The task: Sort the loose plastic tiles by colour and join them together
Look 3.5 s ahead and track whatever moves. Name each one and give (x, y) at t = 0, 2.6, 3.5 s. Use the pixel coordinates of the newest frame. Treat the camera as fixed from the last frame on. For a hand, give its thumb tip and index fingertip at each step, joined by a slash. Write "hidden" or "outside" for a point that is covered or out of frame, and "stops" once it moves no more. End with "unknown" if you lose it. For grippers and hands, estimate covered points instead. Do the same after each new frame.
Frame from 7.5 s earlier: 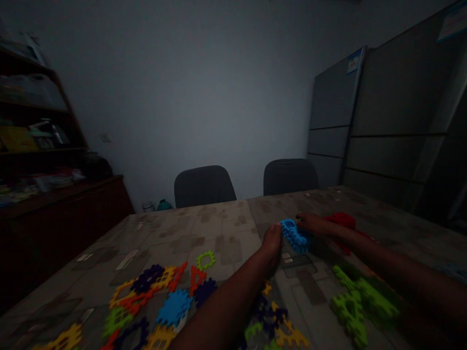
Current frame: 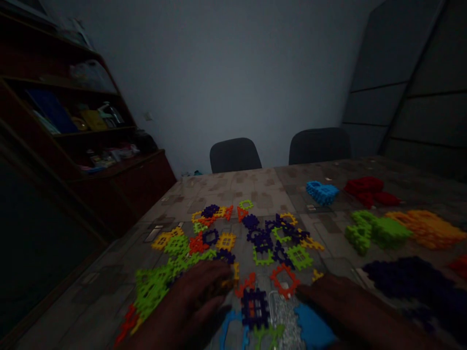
blue open-frame tile: (233, 330) (236, 343) (235, 334)
left hand: (220, 298)/(230, 273) outside/(256, 312) outside/(243, 287)

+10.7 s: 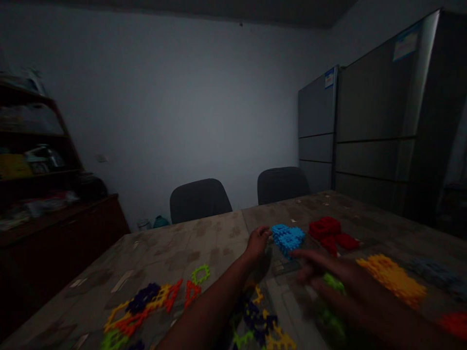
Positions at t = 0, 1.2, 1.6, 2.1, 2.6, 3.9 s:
left hand: (273, 228)/(271, 226) (274, 224)/(273, 221) (276, 225)/(274, 223) (278, 236)/(278, 227) (279, 230)/(277, 225) (277, 249)/(280, 229)
right hand: (307, 274)/(295, 259) (276, 229)/(278, 221) (276, 231)/(279, 223) (279, 225)/(282, 220) (279, 223)/(281, 218) (278, 225)/(278, 219)

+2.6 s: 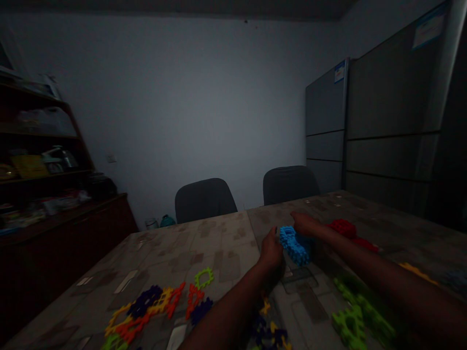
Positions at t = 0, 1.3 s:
left hand: (287, 233)/(284, 227) (285, 253)/(288, 232)

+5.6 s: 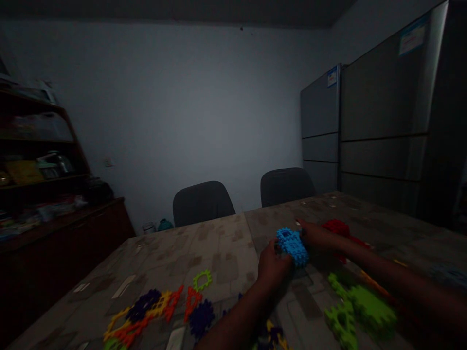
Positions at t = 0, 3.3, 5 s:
stack of blue tiles: (292, 247) hidden (282, 266)
left hand: (291, 258)/(285, 241) (282, 243)/(278, 238) outside

